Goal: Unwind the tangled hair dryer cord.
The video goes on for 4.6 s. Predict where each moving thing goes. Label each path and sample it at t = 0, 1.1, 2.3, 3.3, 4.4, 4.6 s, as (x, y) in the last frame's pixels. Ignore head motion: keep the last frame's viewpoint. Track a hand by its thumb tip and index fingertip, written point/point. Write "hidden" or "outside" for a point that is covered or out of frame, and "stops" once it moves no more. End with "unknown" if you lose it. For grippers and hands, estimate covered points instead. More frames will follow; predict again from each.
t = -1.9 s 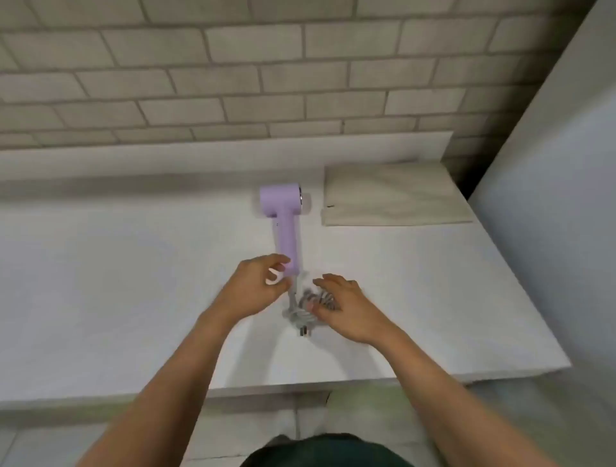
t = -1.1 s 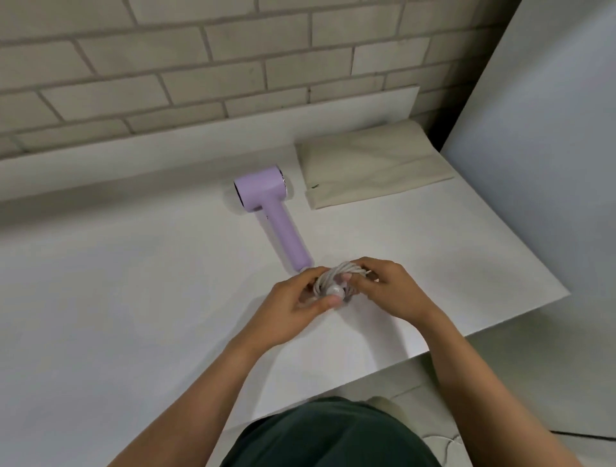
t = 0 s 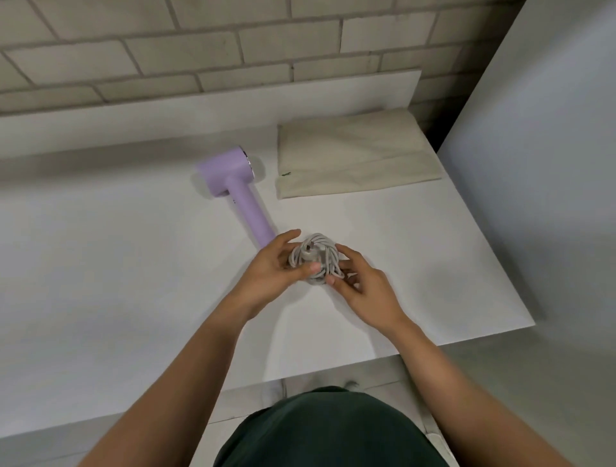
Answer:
grey hair dryer cord: (315, 258) (311, 271) (308, 272) (309, 265) (303, 261) (302, 258)
purple hair dryer: (238, 190) (235, 190) (231, 186) (230, 174) stops
left hand: (319, 264)/(302, 233) (313, 272)/(309, 256) (294, 272)/(293, 264) (299, 278)/(291, 250) (289, 275)/(291, 252) (282, 270)/(289, 256)
right hand: (328, 276)/(335, 246) (312, 274)/(320, 255) (319, 280)/(318, 259) (352, 259)/(367, 237) (349, 269)/(341, 265) (346, 267)/(340, 264)

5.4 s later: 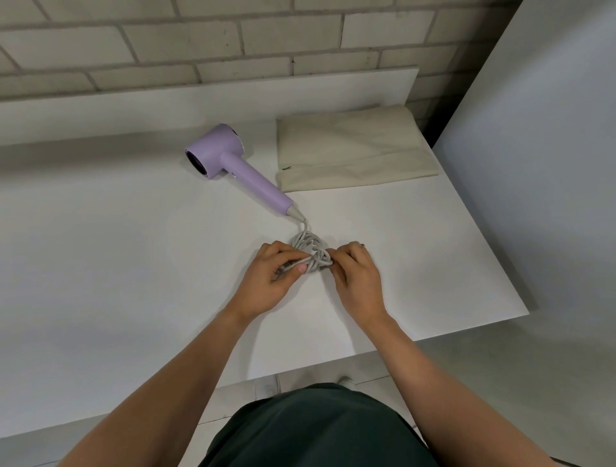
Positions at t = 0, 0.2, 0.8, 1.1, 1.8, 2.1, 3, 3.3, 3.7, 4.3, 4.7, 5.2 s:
grey hair dryer cord: (309, 252) (310, 252) (315, 253) (312, 254) (320, 256) (319, 257) (313, 252) (310, 251) (311, 254) (302, 242) (281, 231) (273, 215)
left hand: (305, 265)/(309, 254) (303, 266)/(308, 254) (298, 269)/(304, 261) (293, 270)/(297, 266) (312, 272)/(313, 276) (312, 274)/(307, 274) (283, 249)/(261, 254) (263, 252)/(259, 232) (254, 245)/(265, 234) (283, 262)/(288, 228) (279, 218)/(284, 213) (275, 219)/(270, 192)
right hand: (334, 262)/(329, 252) (335, 260)/(325, 250) (324, 261)/(338, 233) (319, 265)/(339, 239) (327, 265)/(336, 255) (326, 266)/(338, 251) (337, 257)/(344, 257) (322, 265)/(335, 251) (328, 263)/(328, 257) (318, 229)/(322, 245) (335, 231)/(329, 211) (304, 247)/(305, 247)

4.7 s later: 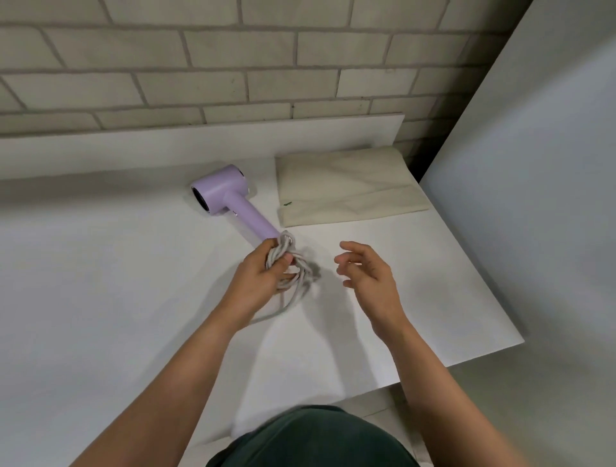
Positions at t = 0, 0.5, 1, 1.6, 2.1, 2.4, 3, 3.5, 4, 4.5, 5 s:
grey hair dryer cord: (291, 268) (283, 252) (290, 259) (294, 261) (298, 266) (306, 273) (321, 250) (318, 259) (323, 248) (322, 259) (318, 255)
purple hair dryer: (235, 202) (241, 197) (249, 195) stops
left hand: (289, 255)/(294, 250) (287, 257)/(282, 231) (282, 241)/(280, 247) (298, 248)/(303, 242) (310, 258)/(311, 244) (318, 246)/(314, 246) (309, 221)/(305, 224) (303, 232)/(313, 228) (297, 225)/(300, 217) (308, 236)/(309, 234) (264, 207)/(270, 194)
right hand: (344, 267)/(338, 248) (313, 283)/(315, 283) (342, 250)/(337, 247) (329, 239)/(324, 232) (318, 256)/(301, 233) (317, 259)/(315, 255) (322, 236)/(316, 222) (327, 239)/(319, 235) (334, 232)/(327, 227) (333, 238)/(325, 233) (332, 244)/(325, 239)

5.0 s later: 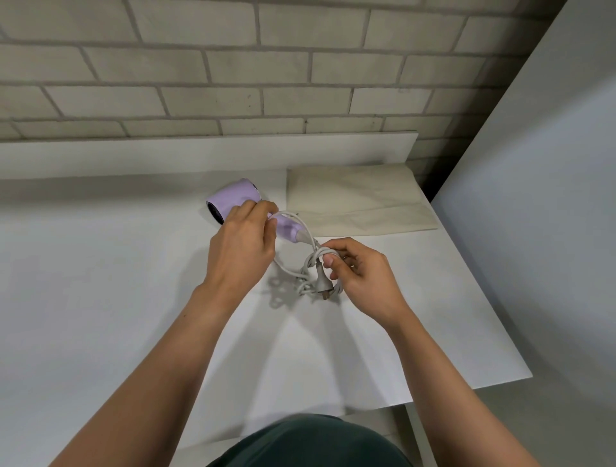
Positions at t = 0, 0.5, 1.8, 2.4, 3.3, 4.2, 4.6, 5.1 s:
grey hair dryer cord: (314, 268) (317, 275) (319, 256) (322, 254) (336, 261) (341, 276) (339, 269) (342, 282)
purple hair dryer: (244, 200) (244, 200) (253, 216) (255, 216) (254, 224) stops
left hand: (264, 218)/(271, 205) (302, 262)/(322, 238) (278, 307)/(301, 323) (269, 270)/(269, 253) (330, 243)/(338, 231) (338, 248)/(351, 242) (341, 260)/(350, 245) (345, 271)/(349, 263)
right hand: (329, 258)/(322, 253) (328, 258)/(319, 252) (345, 226)/(335, 221) (348, 227)/(337, 220) (386, 236)/(358, 198) (356, 249)/(356, 254) (366, 227)/(365, 236) (351, 266)/(344, 253)

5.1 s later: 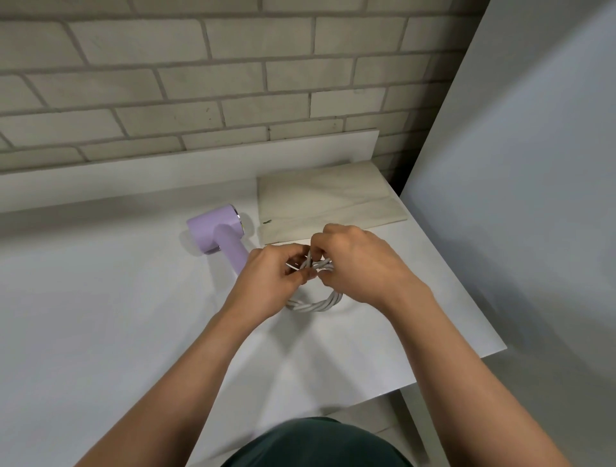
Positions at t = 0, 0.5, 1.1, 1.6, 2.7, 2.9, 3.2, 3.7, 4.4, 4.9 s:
grey hair dryer cord: (314, 281) (306, 267) (307, 280) (311, 268) (311, 284) (306, 292) (295, 293) (298, 287) (288, 265) (296, 282)
left hand: (316, 271)/(319, 262) (299, 263)/(305, 256) (303, 270)/(303, 262) (300, 259)/(298, 260) (324, 279)/(317, 279) (318, 298)/(314, 277) (298, 293)/(305, 281) (293, 283)/(277, 279) (284, 268)/(273, 255) (295, 278)/(278, 280)
right hand: (321, 265)/(313, 253) (343, 210)/(341, 215) (309, 255)/(308, 252) (344, 204)/(342, 207) (330, 219)/(330, 225) (351, 204)/(352, 212) (359, 224)/(354, 232) (341, 266)/(341, 257) (299, 292)/(291, 282) (319, 294)/(312, 267)

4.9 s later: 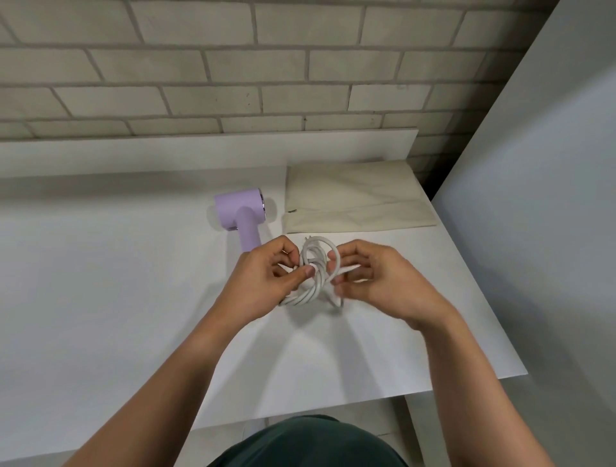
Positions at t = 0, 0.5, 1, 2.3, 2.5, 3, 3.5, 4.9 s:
grey hair dryer cord: (313, 272) (317, 287) (316, 269) (319, 289) (315, 285) (294, 303) (289, 283) (275, 274)
purple hair dryer: (244, 218) (244, 220) (244, 220) (244, 220) (244, 220) (244, 220) (238, 218) (232, 212)
left hand: (312, 269)/(295, 267) (316, 282)/(298, 276) (316, 264)/(299, 260) (327, 278)/(315, 274) (331, 278)/(306, 273) (309, 272)/(307, 283) (308, 250)/(289, 257) (272, 255)/(286, 248)
right hand: (335, 287)/(331, 260) (327, 250)/(326, 252) (379, 232)/(378, 224) (320, 260)/(302, 244) (331, 240)/(324, 236) (367, 262)/(366, 270) (327, 270)/(318, 274) (288, 258)/(300, 224)

